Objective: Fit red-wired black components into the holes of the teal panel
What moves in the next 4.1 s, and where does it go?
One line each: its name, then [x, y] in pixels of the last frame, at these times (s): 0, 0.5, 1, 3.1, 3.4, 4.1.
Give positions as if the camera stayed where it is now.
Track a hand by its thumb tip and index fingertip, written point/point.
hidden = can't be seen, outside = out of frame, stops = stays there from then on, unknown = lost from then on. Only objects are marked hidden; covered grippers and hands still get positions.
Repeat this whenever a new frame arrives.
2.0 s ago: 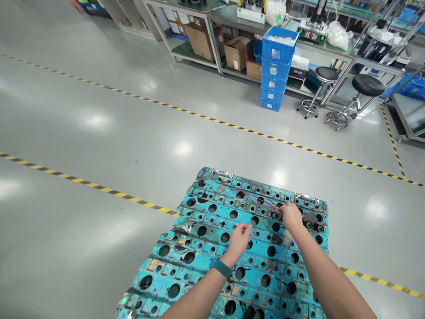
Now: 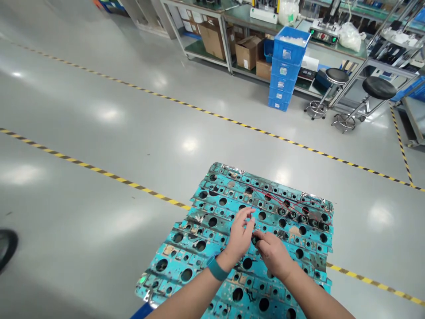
red-wired black component: [256, 239] [268, 210] [268, 208] hidden hidden hidden
left hand: [252, 218]/[254, 214] [252, 201]/[253, 199] [255, 196]/[255, 187] unknown
right hand: [259, 243]/[256, 247] [268, 211]/[268, 214] [268, 209]/[269, 210] unknown

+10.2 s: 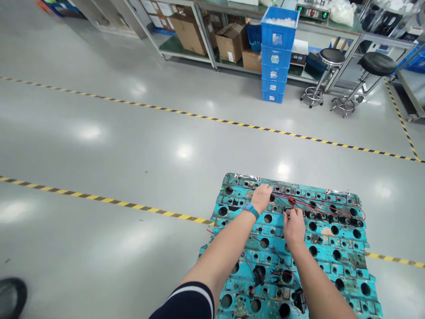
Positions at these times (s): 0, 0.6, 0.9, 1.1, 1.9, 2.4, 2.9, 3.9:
red-wired black component: [259, 275] [259, 275] [259, 275] [258, 275] [279, 213] [275, 207] stops
red-wired black component: [300, 300] [300, 300] [300, 300] [300, 300] [300, 300] [300, 300] [300, 300] [289, 259]
left hand: [270, 192]/[270, 194] [240, 225]/[241, 225] [233, 258]/[238, 249] [235, 262]/[241, 258] [253, 205]/[255, 200] [253, 194]/[264, 182] [254, 206]/[255, 196] [264, 262]/[268, 250]
right hand: [286, 212]/[287, 215] [285, 213]/[287, 215] [273, 242]/[273, 238] [264, 279]/[257, 269] [274, 213]/[279, 207] [273, 209]/[277, 203] [303, 273]/[301, 272] [285, 264]/[286, 258]

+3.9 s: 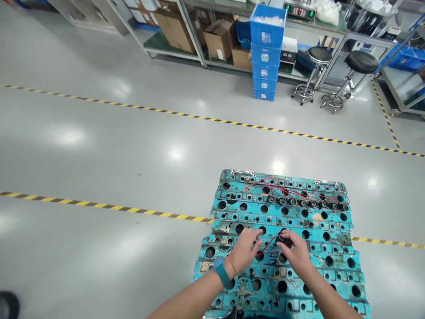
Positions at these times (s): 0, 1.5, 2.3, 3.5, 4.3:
red-wired black component: [284, 240] [259, 198] stops
red-wired black component: hidden hidden hidden [309, 275] [281, 255]
left hand: [261, 243]/[264, 233] [244, 183]/[253, 174] [252, 187]/[253, 186] [254, 185]/[254, 187] [265, 248]/[273, 229]
right hand: [279, 243]/[280, 239] [259, 201]/[258, 203] [261, 202]/[258, 200] [312, 281]/[306, 277] [276, 258]/[275, 249]

